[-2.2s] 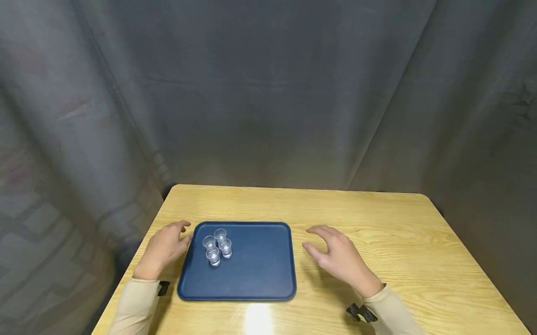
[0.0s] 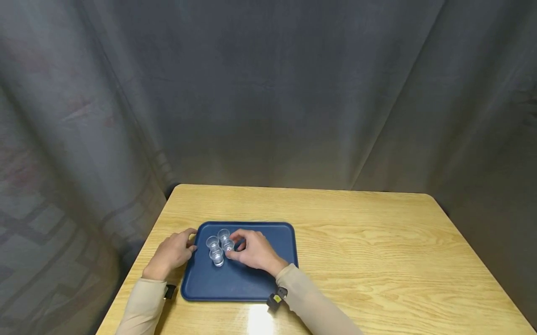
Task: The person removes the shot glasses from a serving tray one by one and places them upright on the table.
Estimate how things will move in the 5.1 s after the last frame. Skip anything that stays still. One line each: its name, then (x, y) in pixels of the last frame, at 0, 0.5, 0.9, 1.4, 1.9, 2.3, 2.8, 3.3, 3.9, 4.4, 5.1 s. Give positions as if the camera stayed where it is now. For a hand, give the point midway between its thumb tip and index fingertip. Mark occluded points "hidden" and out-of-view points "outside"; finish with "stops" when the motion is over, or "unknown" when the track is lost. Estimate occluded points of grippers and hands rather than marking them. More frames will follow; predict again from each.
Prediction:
clear shot glass: (229, 248) (228, 248) (231, 246) (246, 245) (268, 241) (288, 239) (313, 239) (337, 239) (351, 241) stops
right hand: (228, 250) (228, 250) (231, 248) (246, 247) (270, 242) (289, 239) (317, 238) (342, 238) (358, 239) (359, 240) (352, 233)

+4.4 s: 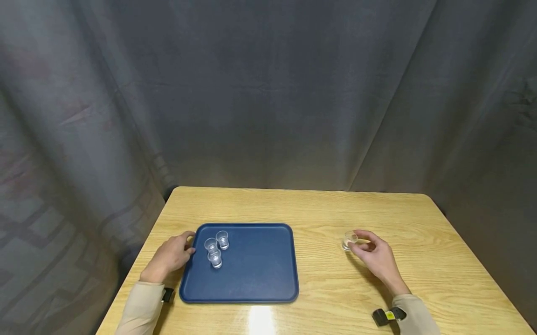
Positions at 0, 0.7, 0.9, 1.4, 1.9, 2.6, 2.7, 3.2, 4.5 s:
right hand: (357, 240) (349, 233) (338, 234) (310, 239) (281, 240) (245, 250) (240, 251) (223, 254) (217, 259)

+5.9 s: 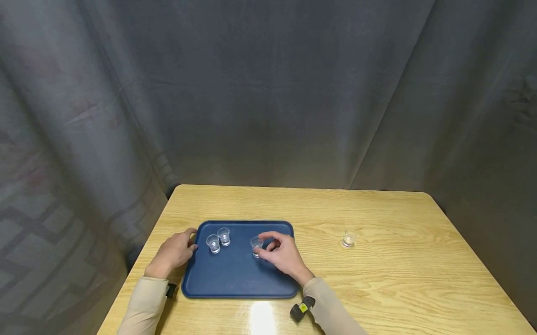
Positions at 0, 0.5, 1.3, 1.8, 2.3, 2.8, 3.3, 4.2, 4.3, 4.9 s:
clear shot glass: (257, 247) (273, 243) (303, 238) (320, 235) (342, 225) (367, 224) (365, 236) (362, 239) stops
right hand: (259, 247) (275, 243) (307, 238) (326, 233) (350, 223) (377, 223) (375, 233) (370, 237) (371, 236) (367, 225)

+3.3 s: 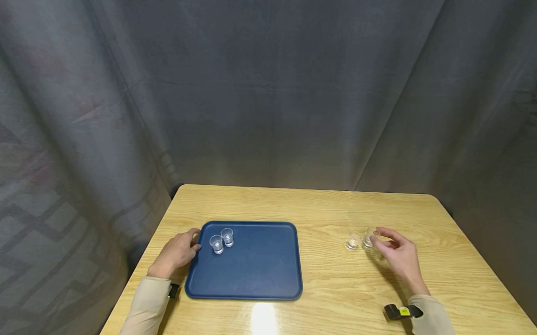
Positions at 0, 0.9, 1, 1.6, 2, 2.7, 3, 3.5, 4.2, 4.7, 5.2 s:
right hand: (380, 236) (375, 240) (376, 239) (372, 228) (345, 229) (304, 240) (287, 241) (261, 243) (230, 240) stops

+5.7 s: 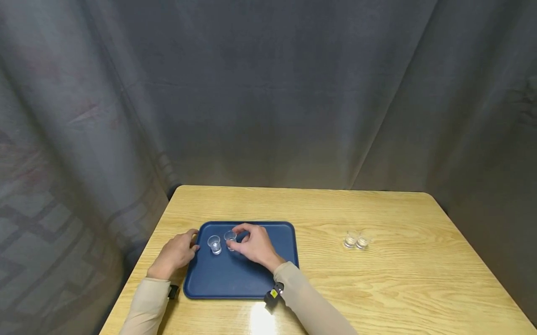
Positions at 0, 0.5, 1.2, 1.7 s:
clear shot glass: (231, 240) (244, 241) (270, 242) (301, 232)
right hand: (230, 240) (244, 241) (271, 242) (305, 232)

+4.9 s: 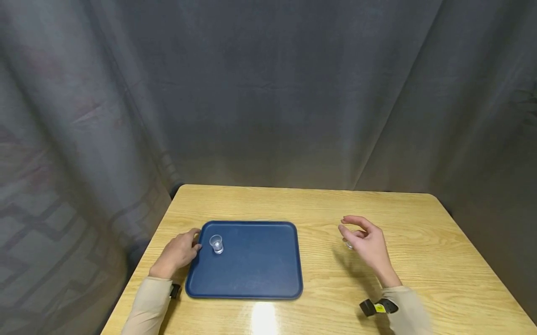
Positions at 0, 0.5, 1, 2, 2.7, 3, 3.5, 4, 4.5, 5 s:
clear shot glass: (216, 244) (216, 244) (216, 244) (216, 244) (216, 244) (219, 243) (230, 243) (247, 242) (268, 238) (297, 232)
right hand: (347, 225) (305, 232) (267, 239) (217, 247) (216, 246) (219, 245) (230, 244) (248, 242) (270, 237) (301, 231)

